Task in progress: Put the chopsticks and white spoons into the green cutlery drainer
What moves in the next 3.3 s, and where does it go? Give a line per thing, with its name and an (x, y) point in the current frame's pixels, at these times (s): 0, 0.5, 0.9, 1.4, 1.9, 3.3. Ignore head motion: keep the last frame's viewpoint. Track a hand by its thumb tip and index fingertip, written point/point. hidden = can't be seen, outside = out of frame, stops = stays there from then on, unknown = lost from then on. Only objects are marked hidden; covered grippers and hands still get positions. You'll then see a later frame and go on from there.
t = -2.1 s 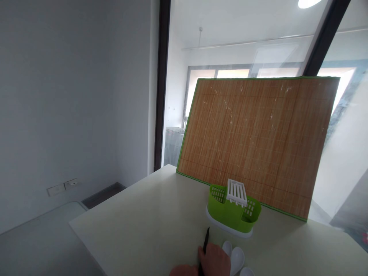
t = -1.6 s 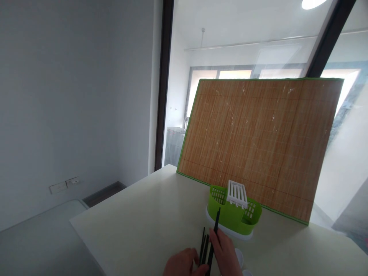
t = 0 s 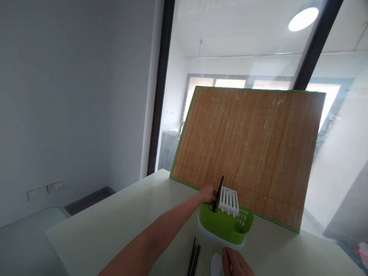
pair of black chopsticks: (192, 258) (192, 258) (192, 258) (197, 261) (200, 233) (203, 188)
pair of black chopsticks: (195, 262) (195, 262) (195, 262) (195, 262) outside (196, 273)
left hand: (217, 201)/(217, 198) (214, 195)/(212, 194) outside/(189, 270) (188, 272)/(190, 269) (200, 234)/(196, 238) (207, 186)/(207, 186)

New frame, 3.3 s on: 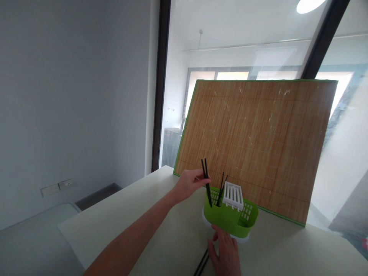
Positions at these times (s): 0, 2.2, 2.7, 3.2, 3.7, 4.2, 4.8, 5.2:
pair of black chopsticks: (207, 183) (219, 190) stops
pair of black chopsticks: (202, 264) (173, 260) (185, 239) (205, 235) (204, 238) (215, 176) (218, 188) (218, 188)
left hand: (211, 182)/(211, 181) (187, 258)/(188, 263) (182, 239)/(187, 234) (206, 236)/(209, 235) (209, 234)/(211, 230) (219, 166)/(216, 167) (223, 185)/(217, 187) (204, 183)/(204, 182)
right hand: (210, 242)/(212, 228) (214, 248)/(210, 247) (192, 267)/(192, 250) (201, 250)/(198, 242) (198, 256)/(196, 257) (221, 238)/(219, 239) (233, 239)/(231, 240) (224, 249)/(223, 253)

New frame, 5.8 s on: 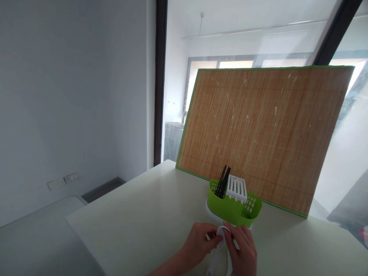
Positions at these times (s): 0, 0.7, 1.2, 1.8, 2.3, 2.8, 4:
white spoon: (218, 245) (208, 228) (215, 171) (216, 183) stops
white spoon: (229, 264) (229, 264) hidden hidden (234, 255) (228, 245) (214, 169)
left hand: (220, 238)/(221, 243) (210, 220)/(212, 222) (215, 165)/(214, 163) (214, 178)/(213, 178) (203, 181)/(202, 175) (213, 228)/(215, 224) (210, 163)/(209, 166)
right hand: (224, 234)/(224, 225) (206, 243)/(206, 247) (213, 235)/(213, 227) (218, 235)/(216, 230) (234, 240)/(233, 243) (230, 233)/(229, 231) (243, 227)/(242, 221)

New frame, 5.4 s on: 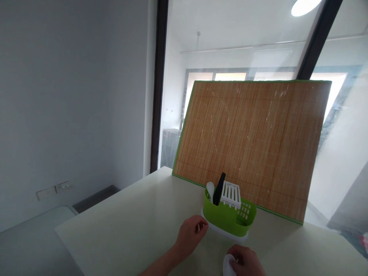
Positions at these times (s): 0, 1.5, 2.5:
white spoon: (228, 266) (210, 188) (209, 191)
left hand: (205, 226)/(207, 228) (207, 183)/(206, 185) (197, 214)/(193, 223)
right hand: (231, 254)/(226, 253) (218, 244)/(219, 237) (229, 229)/(245, 221)

